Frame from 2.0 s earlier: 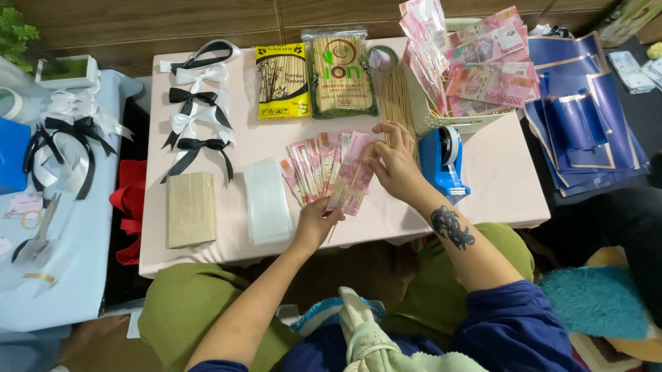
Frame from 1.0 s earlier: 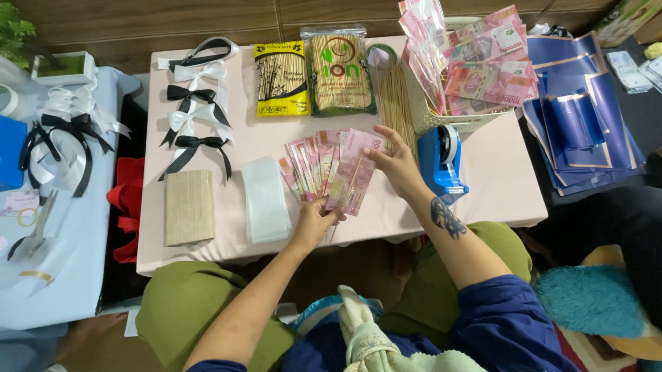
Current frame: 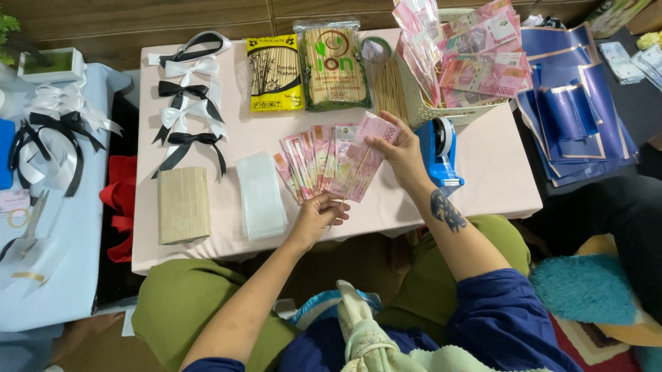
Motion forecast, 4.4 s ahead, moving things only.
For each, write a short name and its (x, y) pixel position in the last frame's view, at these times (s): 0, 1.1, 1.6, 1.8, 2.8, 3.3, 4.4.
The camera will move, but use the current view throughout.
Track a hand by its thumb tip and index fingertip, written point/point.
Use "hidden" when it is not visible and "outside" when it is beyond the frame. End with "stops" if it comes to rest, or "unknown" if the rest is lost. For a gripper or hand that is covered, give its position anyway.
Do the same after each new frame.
sleeved pink banknote on a skewer: (363, 158) (359, 155) (361, 156) (360, 156) (342, 137) (344, 138) (335, 142)
left hand: (345, 208)/(346, 197) (341, 207)/(342, 197) (342, 207)/(344, 196) (342, 207)/(343, 196) (332, 193)/(331, 182) (332, 194)/(332, 182) (333, 189)/(325, 179)
right hand: (364, 141)/(379, 114) (452, 181)/(450, 177) (453, 185)/(456, 190) (453, 188)/(456, 192) (337, 180)/(340, 177) (337, 182)/(341, 178) (327, 181)/(343, 147)

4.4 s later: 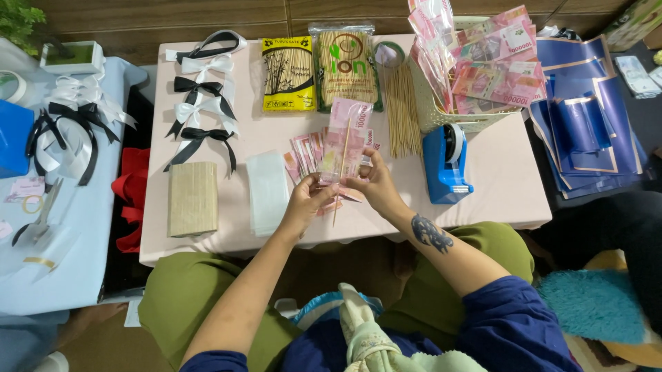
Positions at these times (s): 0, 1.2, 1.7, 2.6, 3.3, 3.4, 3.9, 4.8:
sleeved pink banknote on a skewer: (344, 143) (303, 152) (299, 166) (313, 187) (579, 59) (566, 67) (518, 80) (495, 87)
left hand: (341, 189)/(333, 178) (290, 160)/(309, 157) (307, 168)/(305, 163) (311, 169)/(305, 166) (291, 165)/(292, 150) (289, 163)/(289, 149) stops
right hand: (335, 181)/(353, 148) (337, 208)/(333, 203) (337, 215)/(333, 211) (335, 203)/(336, 187) (546, 70)/(562, 66) (547, 78)/(556, 71) (505, 94)/(516, 89) (518, 93)/(527, 101)

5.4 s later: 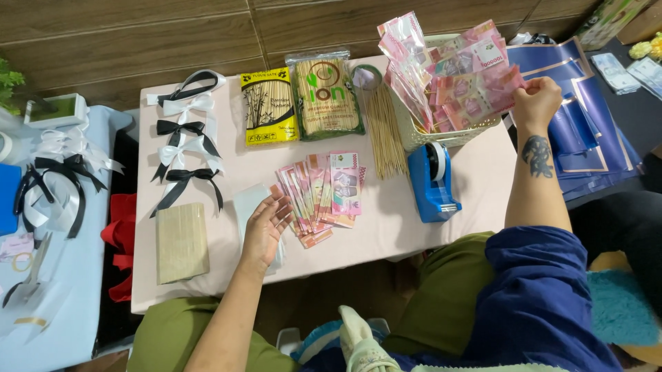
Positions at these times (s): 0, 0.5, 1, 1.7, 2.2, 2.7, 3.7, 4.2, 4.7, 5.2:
sleeved pink banknote on a skewer: (478, 95) (477, 111) (478, 110) (474, 114) stops
clear plastic sleeve: (244, 204) (244, 204) (244, 204) (244, 204) (244, 204) (258, 234) (304, 226) (298, 228) (314, 218) (316, 222)
left hand: (277, 205)/(280, 194) (280, 204)/(284, 195) (277, 202)/(282, 193) (224, 203)/(218, 196) (250, 231)/(231, 227) (245, 232)/(237, 227) (292, 207)/(288, 206) (271, 213)/(247, 178) (300, 221)/(298, 218) (301, 229)/(300, 225)
right hand: (524, 90)/(523, 88) (513, 116)/(516, 124) (507, 110)/(511, 110) (476, 121)/(487, 114) (472, 125)/(480, 120) (471, 125)/(478, 120) (330, 213)/(324, 200) (338, 214)/(334, 204) (347, 189)/(344, 187) (355, 179)/(349, 177)

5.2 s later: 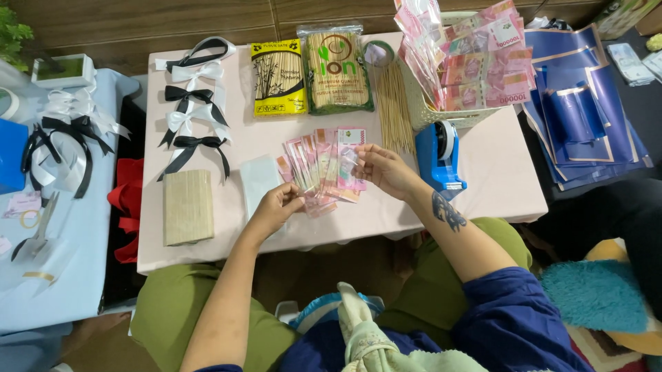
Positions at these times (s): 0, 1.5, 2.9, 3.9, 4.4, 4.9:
clear plastic sleeve: (326, 181) (320, 191) (315, 188) (289, 185) (280, 179) (277, 176)
left hand: (305, 201)/(304, 198) (294, 205)/(295, 199) (293, 179)/(297, 172) (285, 174)/(289, 168) (278, 169)/(277, 165) (272, 164)/(272, 164)
right hand: (361, 154)/(356, 152) (354, 168)/(348, 156) (334, 182)/(338, 177) (350, 163)/(367, 158) (344, 183)/(369, 155) (365, 154)/(368, 151)

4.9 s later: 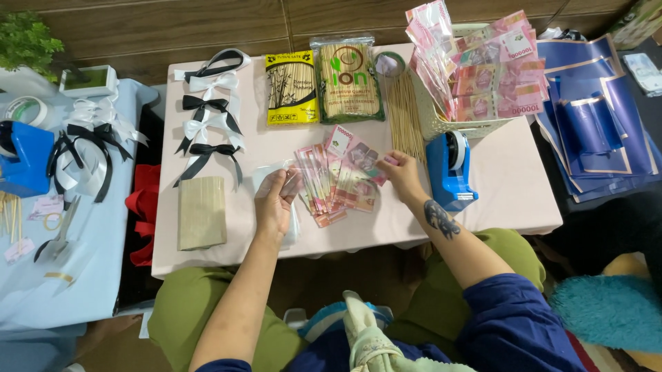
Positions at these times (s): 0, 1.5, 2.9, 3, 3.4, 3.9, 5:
pink 100000 rupiah banknote: (358, 156) (349, 172) (339, 170) (339, 169) (337, 169) (329, 171) (319, 177)
clear plastic sleeve: (288, 184) (294, 181) (300, 173) (300, 173) (312, 173) (317, 174) (326, 179)
left hand: (283, 172)/(283, 172) (294, 171)/(291, 167) (296, 169)/(285, 164) (296, 170)/(285, 164) (303, 174)/(293, 166) (304, 173)/(294, 168) (315, 181)/(306, 177)
right hand: (374, 163)/(378, 160) (376, 166)/(374, 162) (362, 176)/(359, 169) (363, 177)/(359, 170) (361, 176)/(358, 169) (356, 176)/(355, 173) (352, 178)/(351, 176)

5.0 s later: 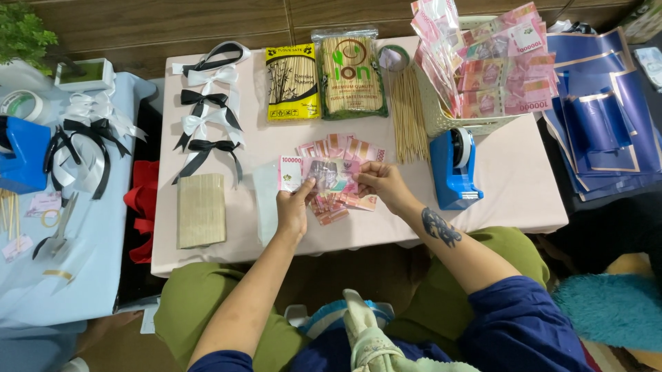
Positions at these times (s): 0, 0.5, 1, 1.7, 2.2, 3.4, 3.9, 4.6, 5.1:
pink 100000 rupiah banknote: (321, 175) (319, 175) (310, 177) (307, 176) (303, 176) (322, 172) (316, 164) (323, 157) (350, 169)
clear plastic sleeve: (327, 177) (327, 177) (323, 179) (321, 178) (319, 179) (330, 172) (329, 163) (327, 155) (355, 166)
left hand: (316, 179)/(307, 175) (316, 178)/(309, 175) (326, 179)/(318, 177) (318, 176)/(318, 179) (322, 180)/(323, 183) (292, 171)/(293, 168) (284, 169)/(285, 166) (295, 172)/(298, 170) (327, 187)/(329, 188)
right hand: (354, 176)/(353, 174) (354, 177)/(353, 174) (349, 181)/(348, 179) (348, 182)/(347, 181) (347, 180)/(344, 179) (368, 163)/(367, 160) (380, 151)/(381, 148) (352, 170)/(354, 171) (373, 155)/(372, 158)

